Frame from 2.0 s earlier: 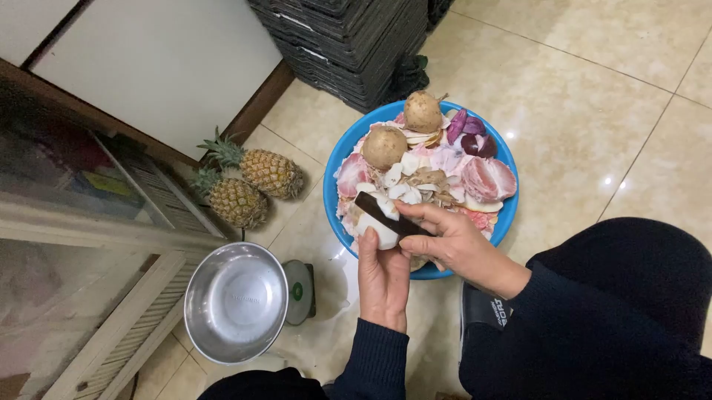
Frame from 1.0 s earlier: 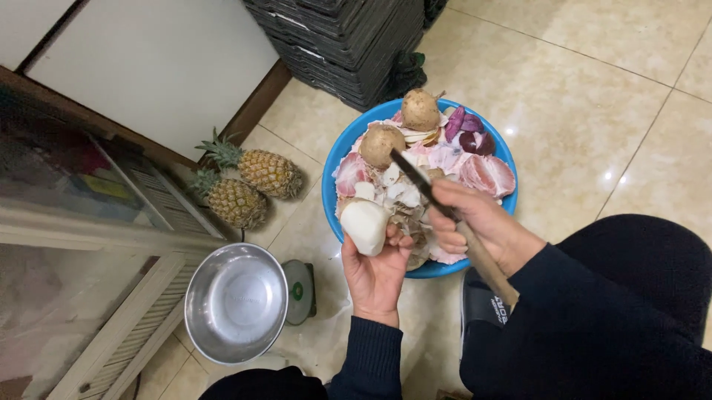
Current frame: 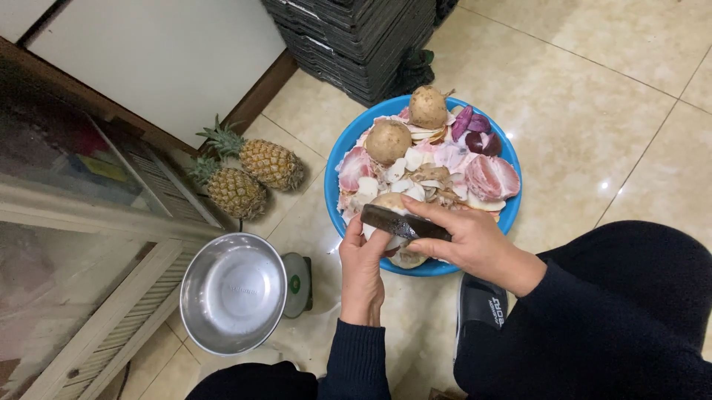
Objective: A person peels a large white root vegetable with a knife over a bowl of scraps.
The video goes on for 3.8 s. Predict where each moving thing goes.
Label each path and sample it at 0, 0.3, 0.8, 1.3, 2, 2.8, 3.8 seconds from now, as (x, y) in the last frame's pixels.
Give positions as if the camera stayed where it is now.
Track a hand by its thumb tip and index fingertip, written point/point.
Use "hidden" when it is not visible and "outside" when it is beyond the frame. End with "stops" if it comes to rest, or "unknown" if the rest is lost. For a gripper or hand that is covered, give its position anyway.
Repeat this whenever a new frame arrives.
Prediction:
knife with dark blade and wooden handle: (445, 234) (442, 227) (457, 218) (443, 241) (456, 233) (441, 246) (453, 243)
left hand: (396, 228)/(380, 211) (399, 228)/(382, 211) (385, 237)/(383, 207) (378, 233)/(375, 204) (381, 242)/(378, 209) (372, 236)/(384, 213) (398, 244)/(390, 221)
right hand: (412, 250)/(406, 203) (420, 230)/(412, 205) (441, 187)/(431, 182) (422, 254)/(407, 196) (443, 208)/(425, 195) (422, 228)/(404, 206) (420, 264)/(405, 211)

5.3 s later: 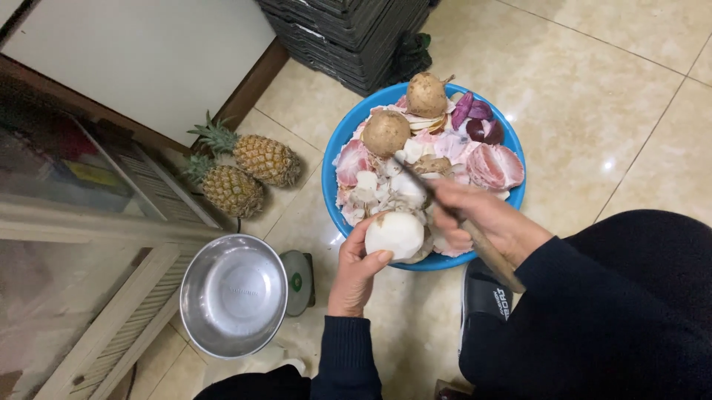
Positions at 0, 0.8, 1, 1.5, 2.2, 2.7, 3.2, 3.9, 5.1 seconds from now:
peeled white root vegetable: (395, 234) (393, 249) (392, 249) (392, 248) (390, 226) (382, 222) (380, 222) (382, 224) (376, 226)
knife with dark blade and wooden handle: (458, 220) (444, 245) (441, 254) (447, 253) (441, 239) (431, 249) (432, 245) (437, 240) (426, 253)
left hand: (394, 257)/(384, 216) (394, 266)/(392, 233) (393, 265)/(390, 231) (389, 267)/(389, 232) (388, 242)/(365, 209) (391, 238)/(363, 210) (394, 238)/(361, 207) (391, 238)/(357, 203) (359, 223)/(352, 220)
right hand: (441, 187)/(428, 182) (423, 258)/(402, 228) (428, 271)/(401, 228) (419, 277)/(398, 227) (433, 215)/(415, 209) (411, 261)/(395, 210) (406, 261)/(394, 211) (420, 221)/(414, 220) (398, 268)/(389, 214)

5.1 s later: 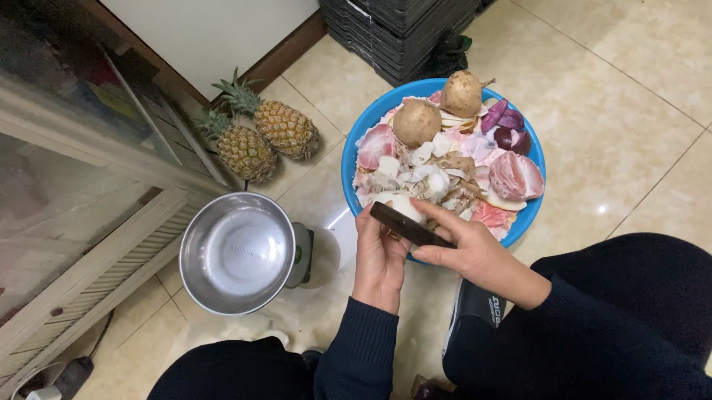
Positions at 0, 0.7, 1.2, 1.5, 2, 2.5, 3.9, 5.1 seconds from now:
knife with dark blade and wooden handle: (448, 247) (447, 240) (452, 231) (452, 238) (450, 236) (461, 231) (444, 238) (436, 231)
left hand: (384, 205)/(374, 203) (378, 204)/(373, 208) (382, 207)/(371, 205) (379, 204)/(370, 202) (386, 205)/(379, 195) (398, 210)/(382, 190) (408, 223)/(376, 188) (406, 217)/(374, 189)
right hand: (418, 256)/(416, 202) (416, 251)/(414, 200) (425, 237)/(419, 201) (421, 251)/(414, 197) (431, 233)/(422, 202) (449, 219)/(431, 192) (423, 231)/(416, 198) (427, 231)/(423, 190)

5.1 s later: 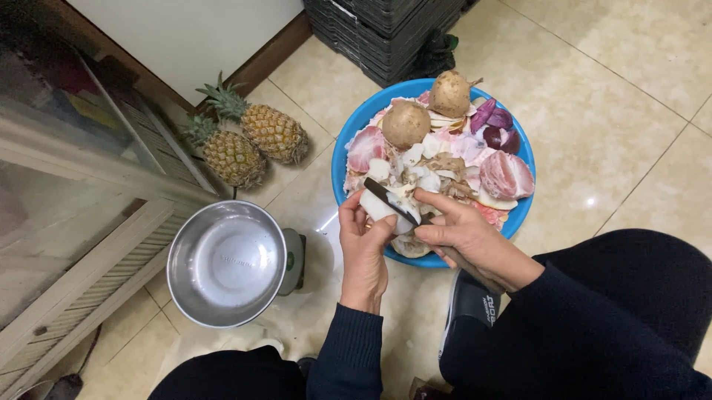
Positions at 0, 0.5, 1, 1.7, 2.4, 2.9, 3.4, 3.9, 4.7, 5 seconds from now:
peeled white root vegetable: (387, 210) (388, 209) (393, 205) (392, 207) (383, 202) (394, 206) (395, 207) (392, 204) (397, 206) (414, 214)
knife with dark blade and wooden handle: (428, 232) (433, 230) (440, 227) (461, 212) (447, 238) (441, 225) (444, 219) (448, 232) (451, 229) (464, 221)
left hand: (397, 220)/(365, 192) (398, 219)/(366, 189) (412, 224)/(374, 185) (385, 225)/(376, 176) (387, 212)/(367, 175) (401, 220)/(373, 182) (403, 221)/(375, 184) (402, 223)/(376, 187) (408, 226)/(380, 188) (424, 229)/(399, 189)
right hand: (419, 232)/(414, 191) (424, 226)/(414, 195) (429, 212)/(420, 195) (454, 185)/(448, 174) (414, 247)/(413, 192) (418, 227)/(411, 192) (438, 229)/(429, 182) (418, 246)/(414, 192) (417, 241)/(416, 187) (449, 187)/(431, 172)

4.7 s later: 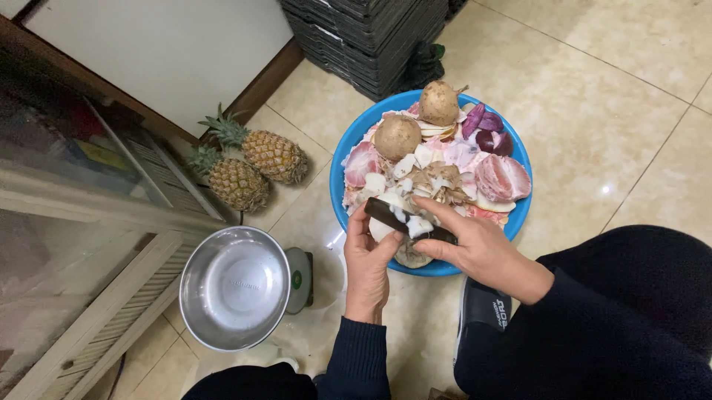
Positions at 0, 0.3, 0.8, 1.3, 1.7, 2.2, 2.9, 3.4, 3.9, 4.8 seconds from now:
peeled white root vegetable: (393, 218) (408, 224) (377, 209) (378, 212) (374, 213) (370, 215) (373, 210) (373, 203) (377, 210) (379, 207)
knife with dark blade and wooden handle: (445, 237) (460, 227) (435, 245) (432, 248) (425, 236) (420, 235) (429, 247) (426, 234) (427, 227) (431, 240)
left hand: (405, 236)/(375, 201) (419, 238)/(393, 201) (367, 213)/(359, 196) (358, 214)/(353, 212) (367, 219)/(354, 223) (360, 218)/(348, 218) (355, 217)/(346, 213) (367, 212)/(346, 211) (373, 220)/(352, 211) (364, 225)/(363, 219)
right hand: (412, 250)/(408, 198) (441, 195)/(424, 181) (418, 260)/(407, 207) (396, 264)/(394, 204) (393, 251)/(395, 201) (407, 228)/(399, 201) (396, 260)/(407, 195) (392, 245)/(397, 182) (404, 232)/(396, 182) (397, 255)/(404, 192)

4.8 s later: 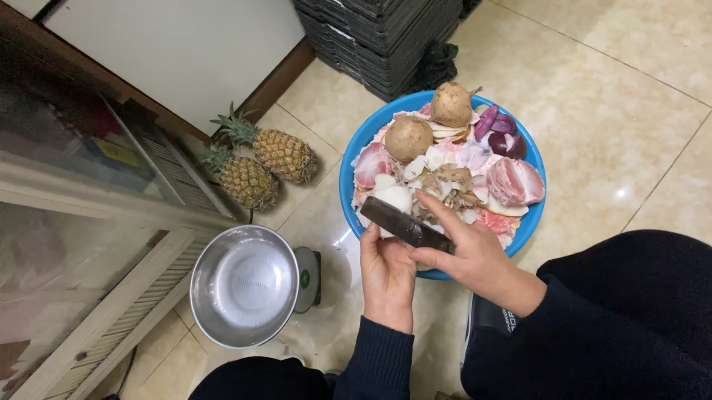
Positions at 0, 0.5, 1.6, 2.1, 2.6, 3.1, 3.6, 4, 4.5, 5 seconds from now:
peeled white root vegetable: (390, 208) (393, 207) (384, 211) (390, 219) (393, 220) (417, 230) (391, 220) (384, 216) (372, 214) (363, 225)
knife with dark blade and wooden handle: (444, 243) (435, 225) (466, 247) (463, 247) (464, 246) (460, 215) (462, 208) (465, 198) (461, 194) (457, 209)
left hand: (374, 226)/(373, 220) (382, 221)/(377, 204) (394, 227)/(358, 198) (401, 238)/(370, 203) (409, 241)/(375, 204) (428, 254)/(398, 211) (402, 235)/(367, 194) (390, 230)/(357, 193) (368, 222)/(351, 200) (359, 242)/(348, 213)
right hand: (409, 257)/(416, 194) (409, 224)/(410, 180) (433, 270)/(428, 199) (429, 267)/(425, 200) (430, 263)/(422, 202) (440, 192)/(432, 175) (447, 224)/(436, 196) (451, 215)/(437, 187) (452, 214)/(442, 188) (464, 216)/(440, 150)

